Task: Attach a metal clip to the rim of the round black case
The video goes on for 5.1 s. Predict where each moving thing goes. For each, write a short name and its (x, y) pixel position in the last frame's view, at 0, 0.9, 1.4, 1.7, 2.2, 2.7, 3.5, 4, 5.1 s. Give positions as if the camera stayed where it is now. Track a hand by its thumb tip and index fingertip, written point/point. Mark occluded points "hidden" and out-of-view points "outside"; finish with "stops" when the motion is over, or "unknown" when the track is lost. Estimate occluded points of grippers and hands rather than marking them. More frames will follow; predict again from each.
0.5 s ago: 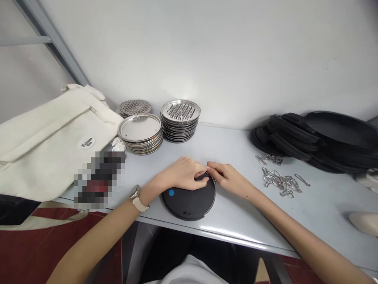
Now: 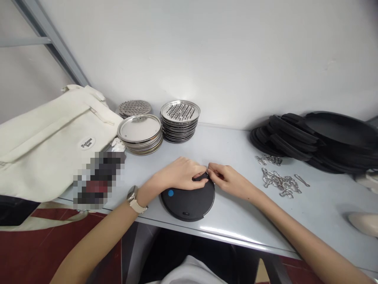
left hand: (206, 181)/(194, 180) (200, 182)/(190, 184) (202, 182)/(191, 184) (203, 182)/(191, 184) (202, 182)/(191, 184) (203, 182)/(191, 184) (203, 181)/(200, 173) (203, 181)/(200, 180) (204, 181)/(207, 177)
right hand: (208, 173)/(216, 180) (207, 173)/(215, 181) (208, 174)/(216, 183) (208, 174)/(217, 182) (208, 174)/(216, 182) (208, 175)/(215, 183) (208, 176)/(210, 182) (208, 176)/(210, 184) (212, 178)/(217, 188)

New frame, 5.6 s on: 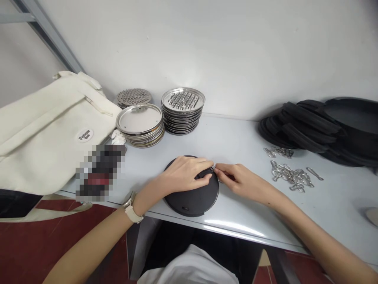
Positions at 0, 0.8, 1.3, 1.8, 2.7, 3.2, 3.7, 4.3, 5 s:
round black case: (191, 186) (188, 178) (187, 178) (188, 183) stops
small metal clip: (213, 167) (220, 171) (213, 163) (211, 160) (208, 167) (208, 165) stops
left hand: (209, 175)/(212, 170) (204, 165)/(207, 163) (204, 167)/(200, 164) (204, 172)/(201, 170) (210, 159)/(203, 165) (208, 160)/(201, 166) (209, 159)/(202, 166) (209, 159)/(200, 164) (211, 173)/(213, 161)
right hand: (216, 172)/(224, 183) (221, 174)/(236, 183) (216, 163)/(215, 167) (216, 160)/(212, 162) (212, 172)/(214, 176) stops

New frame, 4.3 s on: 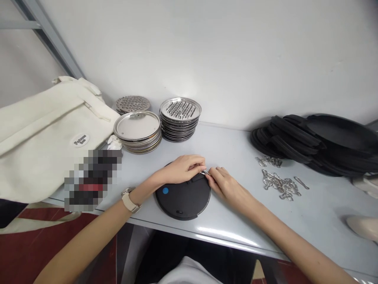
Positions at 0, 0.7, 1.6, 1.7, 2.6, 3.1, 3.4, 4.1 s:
left hand: (205, 167)/(196, 172) (206, 181)/(208, 169) (203, 170)/(206, 174) (203, 170)/(205, 174) (203, 178)/(210, 172) (204, 174)/(211, 173) (204, 174)/(211, 173) (204, 168)/(210, 169)

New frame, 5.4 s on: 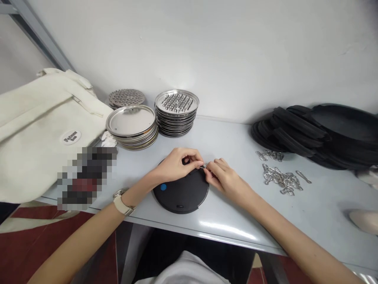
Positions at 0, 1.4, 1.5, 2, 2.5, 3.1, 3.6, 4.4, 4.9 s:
left hand: (203, 163)/(203, 168) (201, 161)/(202, 165) (202, 161)/(203, 164) (200, 179)/(214, 159) (198, 174)/(212, 161) (199, 174)/(209, 155) (199, 175)/(211, 160) (199, 174)/(210, 161) (199, 174)/(208, 163)

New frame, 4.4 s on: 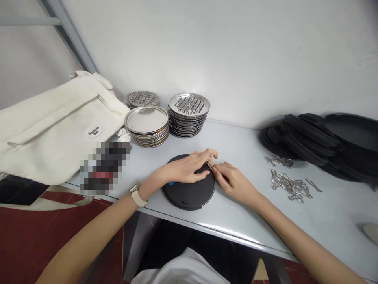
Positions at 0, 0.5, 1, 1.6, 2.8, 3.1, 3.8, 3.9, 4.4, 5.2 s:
left hand: (208, 172)/(220, 161) (209, 173)/(218, 163) (208, 173)/(217, 164) (208, 172)/(217, 163) (209, 170)/(213, 165) (210, 170)/(210, 168) (209, 171)/(212, 167) (209, 170)/(212, 167) (209, 171)/(214, 165) (210, 168)/(209, 168)

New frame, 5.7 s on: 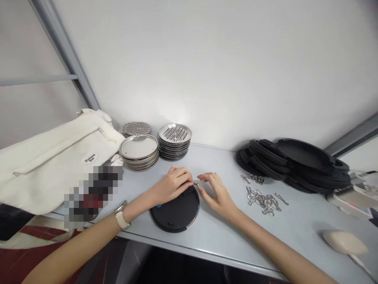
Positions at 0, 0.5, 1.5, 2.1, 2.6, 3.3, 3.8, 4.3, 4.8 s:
left hand: (191, 183)/(192, 184) (192, 193)/(188, 188) (188, 201)/(179, 198) (189, 200)/(179, 197) (189, 200)/(178, 195) (189, 200)/(178, 195) (188, 200)/(179, 196) (188, 199)/(178, 196) (188, 199)/(182, 196)
right hand: (201, 187)/(198, 181) (196, 192)/(199, 196) (196, 193)/(206, 201) (195, 193)/(202, 200) (195, 193)/(200, 203) (194, 196)/(200, 205) (195, 195)/(200, 202) stops

